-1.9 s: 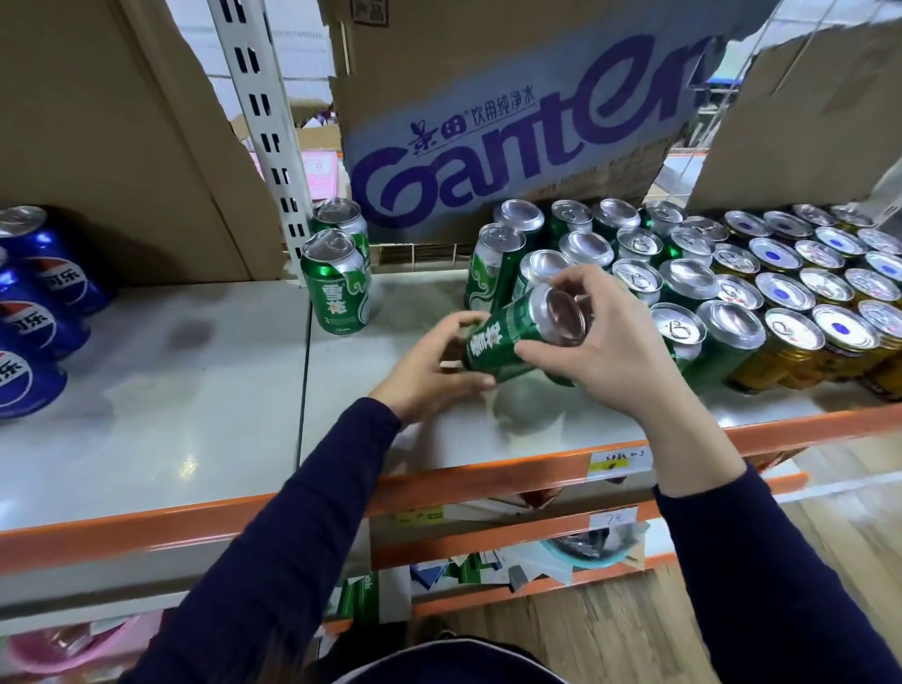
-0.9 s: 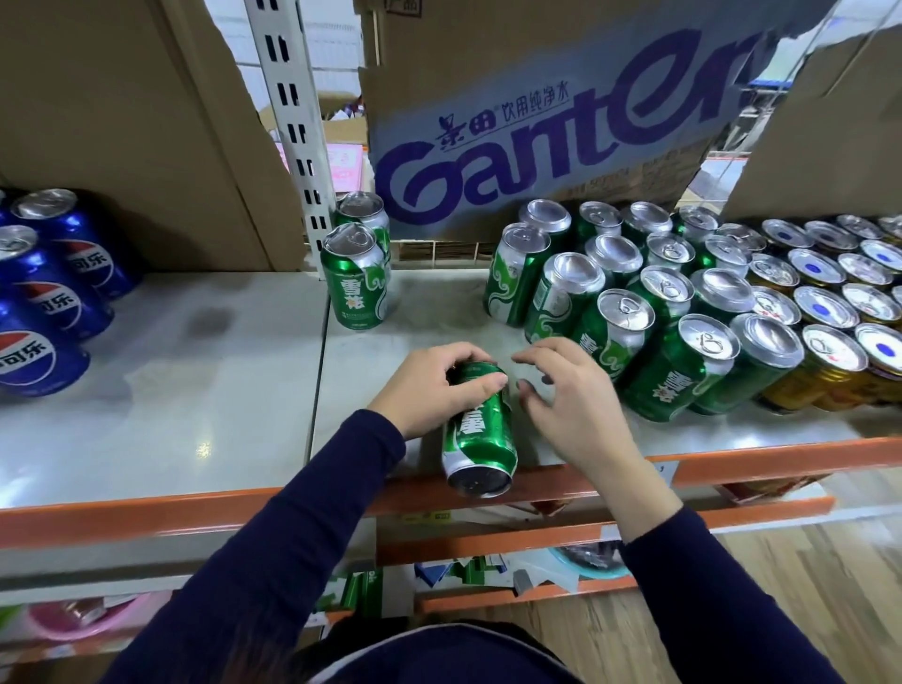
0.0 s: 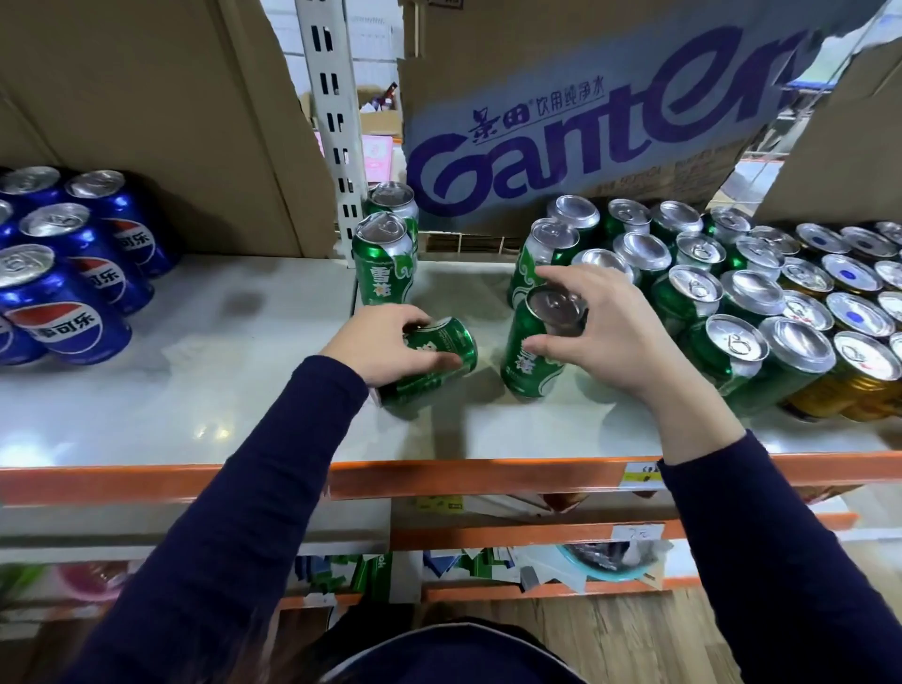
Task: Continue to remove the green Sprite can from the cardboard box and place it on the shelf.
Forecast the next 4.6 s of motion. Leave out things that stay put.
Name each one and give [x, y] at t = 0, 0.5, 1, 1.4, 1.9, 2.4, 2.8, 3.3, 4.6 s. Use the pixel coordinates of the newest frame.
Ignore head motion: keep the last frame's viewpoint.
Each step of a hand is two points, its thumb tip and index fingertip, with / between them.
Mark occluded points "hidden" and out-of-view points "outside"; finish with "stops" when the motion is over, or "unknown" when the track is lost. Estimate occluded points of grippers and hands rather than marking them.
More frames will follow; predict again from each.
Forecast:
green soda can: [427, 360] [372, 357] [257, 308] [242, 307] [241, 295] [271, 271] [269, 272] [259, 274] [263, 258]
green soda can: [540, 343] [462, 324] [297, 216] [287, 225] [274, 222] [273, 205] stops
green soda can: [602, 264] [602, 264] [602, 264] [602, 264] [602, 264] [602, 264] [602, 264] [602, 264] [591, 301]
green soda can: [722, 358] [722, 358] [722, 358] [722, 358] [722, 358] [722, 358] [722, 358] [722, 358] [697, 380]
left hand: [464, 362]/[437, 322] [362, 370]/[333, 336] [259, 313]/[236, 246] [238, 312]/[226, 250] [235, 300]/[222, 238] [267, 283]/[249, 221] [265, 267]/[257, 225] [269, 265]/[230, 241] [621, 310]/[601, 240]
right hand: [520, 346]/[537, 270] [432, 328]/[447, 278] [277, 223]/[282, 153] [271, 235]/[275, 173] [286, 230]/[276, 187] [354, 359]/[352, 348] [358, 367]/[355, 354] [363, 370]/[356, 356] [677, 362]/[745, 341]

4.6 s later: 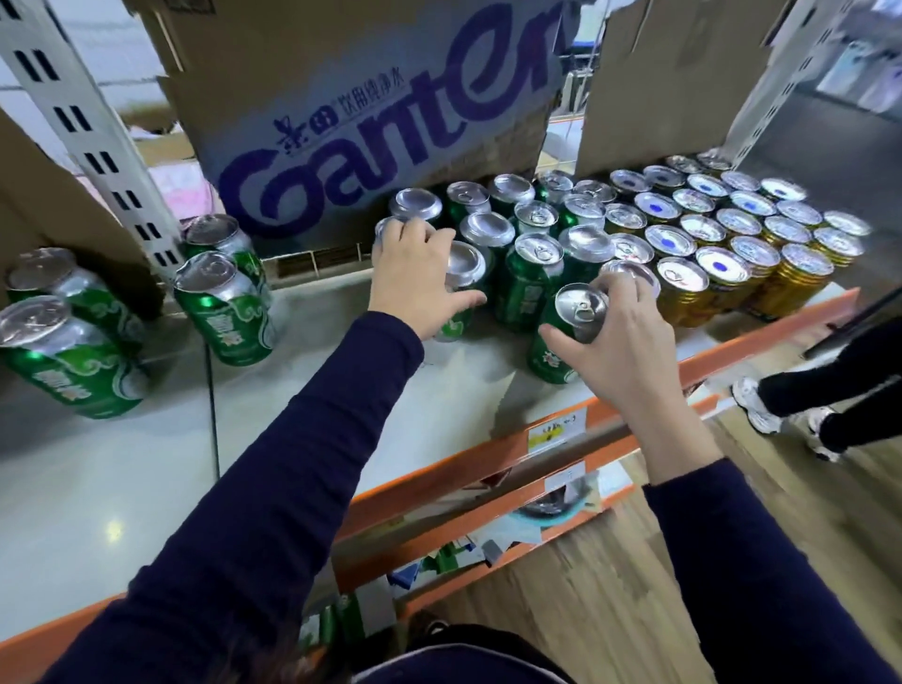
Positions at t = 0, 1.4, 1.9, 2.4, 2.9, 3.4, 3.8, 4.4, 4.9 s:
green soda can: [455, 289] [163, 425] [88, 454] [93, 454] [105, 395] [147, 356] stops
green soda can: [568, 333] [338, 358] [190, 375] [122, 298] [131, 271] stops
left hand: [483, 292]/[447, 228] [196, 445]/[145, 357] [100, 477]/[50, 384] [91, 487]/[58, 396] [117, 407]/[80, 331] [156, 354]/[116, 298] [142, 342]/[106, 305] [157, 337]/[97, 313] [151, 333]/[100, 302]
right hand: [542, 328]/[591, 292] [316, 345]/[331, 301] [152, 359]/[174, 309] [97, 295]/[129, 255] [152, 279]/[157, 248] [298, 412]/[286, 400] [298, 414]/[292, 401] stops

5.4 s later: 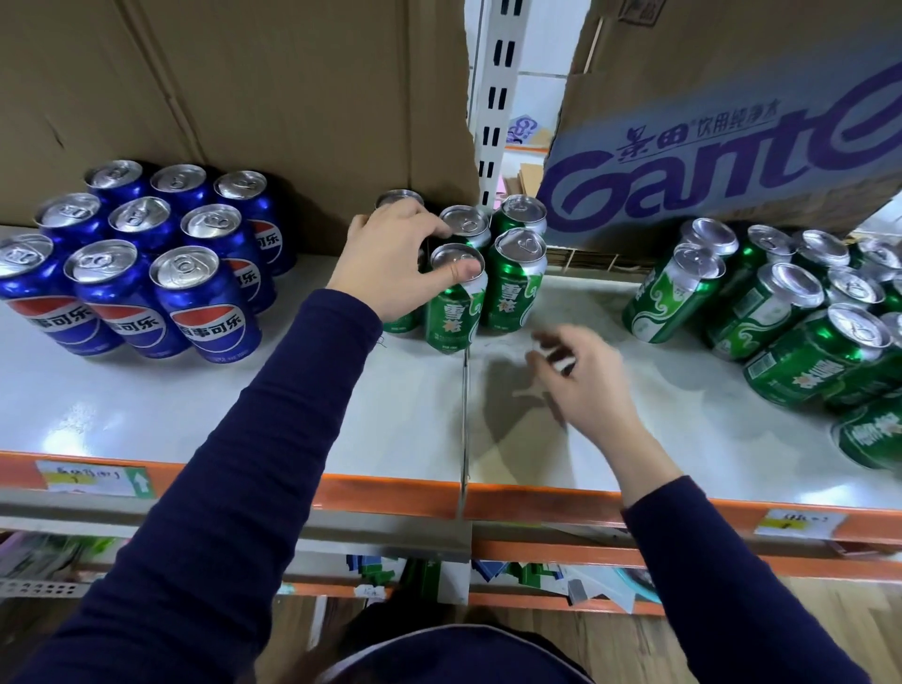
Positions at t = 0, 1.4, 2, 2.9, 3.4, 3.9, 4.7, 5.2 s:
green soda can: [403, 320] [403, 320] [403, 320] [389, 294] [382, 280] [359, 294] [387, 292] [388, 289]
green soda can: [400, 200] [400, 200] [400, 200] [400, 200] [400, 214] [400, 235] [400, 221] [400, 221]
green soda can: [520, 216] [517, 229] [522, 238] [520, 238] hidden hidden [519, 237] [519, 237]
green soda can: [514, 281] [513, 307] stops
left hand: [474, 261]/[447, 235] [527, 311]/[500, 254] [529, 303]/[501, 255] [462, 271]/[444, 228] [408, 283]/[381, 246] [379, 296]/[358, 247] [400, 291]/[379, 239] [407, 283]/[385, 217]
right hand: [530, 355]/[532, 336] [516, 227]/[524, 207] [536, 214]/[519, 210] [491, 203]/[491, 178] [395, 214]/[388, 197] [390, 238]/[396, 206] [471, 230]/[465, 207] [523, 278]/[520, 257]

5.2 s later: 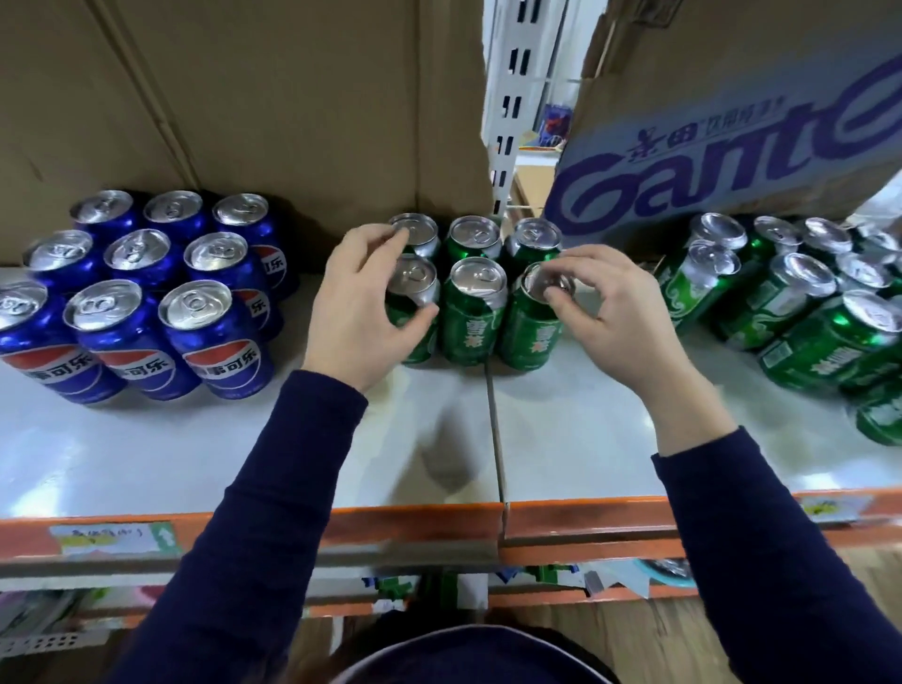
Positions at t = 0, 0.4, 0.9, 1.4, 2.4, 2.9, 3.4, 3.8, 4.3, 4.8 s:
green soda can: [534, 317] [545, 302] stops
green soda can: [695, 283] [695, 283] [698, 290] [640, 366] [415, 385] [409, 366] stops
green soda can: [832, 340] [832, 340] [823, 347] [742, 366] [530, 383] [529, 383] [529, 382] [479, 367] [475, 365] [478, 359]
left hand: [432, 302]/[404, 235] [663, 333]/[667, 314] [739, 289]/[687, 238] [701, 357]/[626, 319] [447, 375]/[394, 339] [437, 353]/[391, 328] [428, 357]/[388, 315] [379, 434]/[350, 406] [384, 438]/[375, 427] [666, 419]/[669, 409]
right hand: [552, 289]/[546, 267] [799, 337]/[800, 311] [816, 347]/[843, 286] [750, 385]/[742, 317] [519, 405]/[524, 319] [517, 404]/[524, 318] [521, 378]/[536, 322] [468, 368]/[487, 307] [493, 378]/[512, 326] [889, 425]/[898, 403]

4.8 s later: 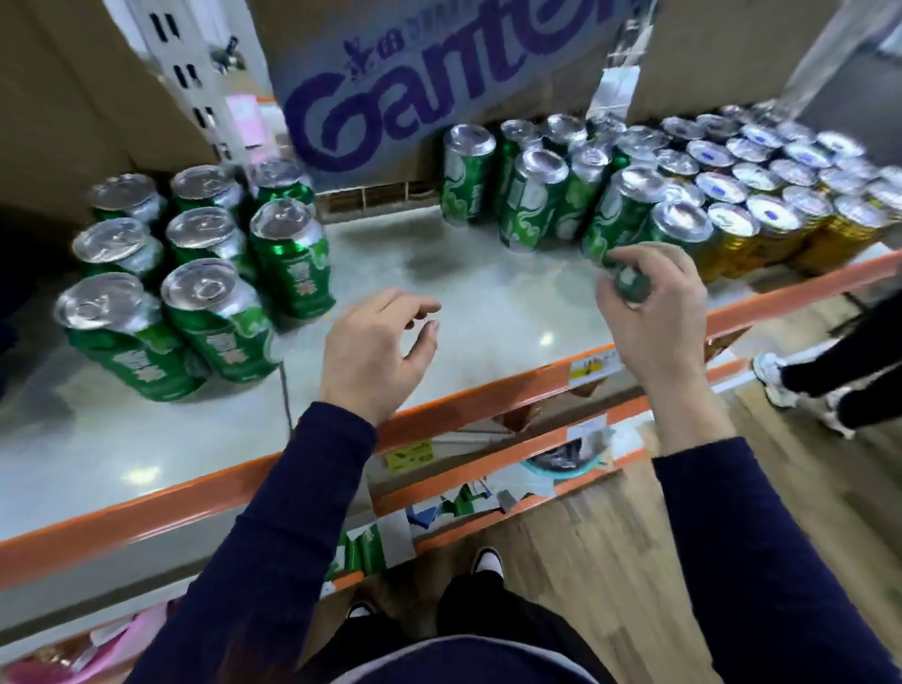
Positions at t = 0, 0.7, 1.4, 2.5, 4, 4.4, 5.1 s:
green soda can: [533, 199] [544, 196] [420, 265] [306, 372] [189, 397] [376, 145] [368, 183]
green soda can: [668, 237] [626, 260] [481, 289] [432, 286] [322, 306] stops
left hand: [429, 321]/[433, 312] [568, 196]/[525, 149] [466, 292]/[399, 256] [345, 373]/[294, 315] [241, 371]/[205, 314] [401, 119]/[339, 111] [381, 172]/[334, 154]
right hand: [606, 277]/[612, 257] [647, 247]/[682, 203] [505, 301]/[498, 234] [423, 296]/[420, 241] [418, 324]/[414, 304] [470, 298]/[458, 285] [474, 297]/[460, 281]

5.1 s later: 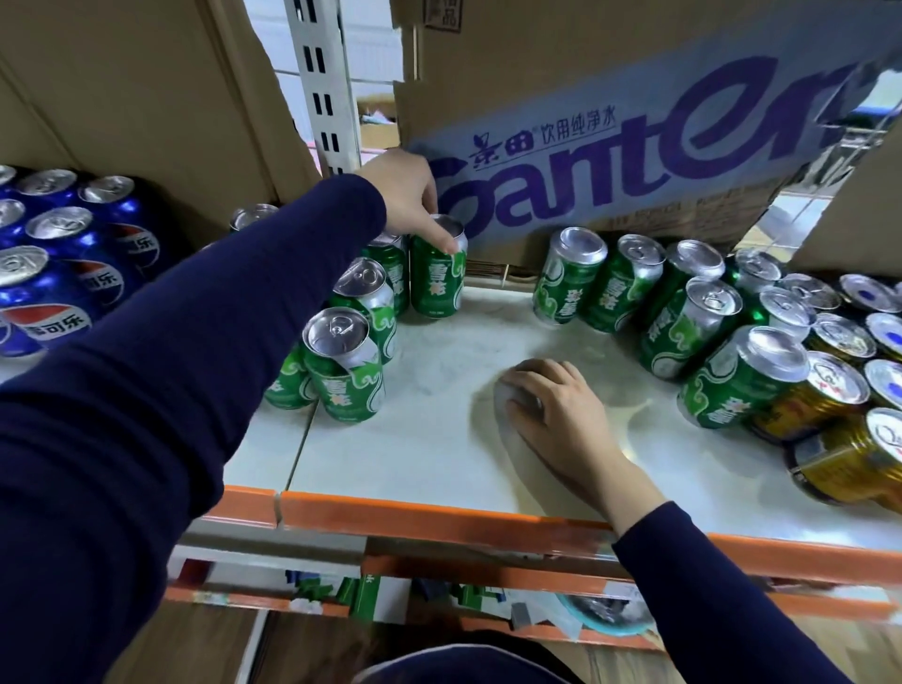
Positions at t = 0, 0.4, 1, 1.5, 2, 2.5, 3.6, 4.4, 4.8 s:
green soda can: [568, 275] [568, 275] [568, 275] [570, 274] [522, 371] [470, 352] [422, 311] [395, 305] [395, 305]
green soda can: [623, 282] [623, 282] [623, 282] [621, 283] [622, 287] [599, 302] [542, 322] [449, 360] [414, 367]
left hand: [459, 257]/[429, 228] [455, 255]/[435, 222] [485, 247]/[470, 209] [591, 281]/[562, 233] [550, 391]/[541, 332] [509, 363]/[491, 299] [453, 310]/[438, 255] [295, 387]/[282, 398] [305, 431]/[294, 426]
right hand: [516, 404]/[509, 383] [517, 406]/[510, 383] [555, 371]/[544, 358] [627, 285]/[634, 242] [616, 284]/[640, 246] [581, 301]/[610, 250] [534, 313]/[557, 273] [437, 353]/[456, 305] [391, 361]/[418, 308]

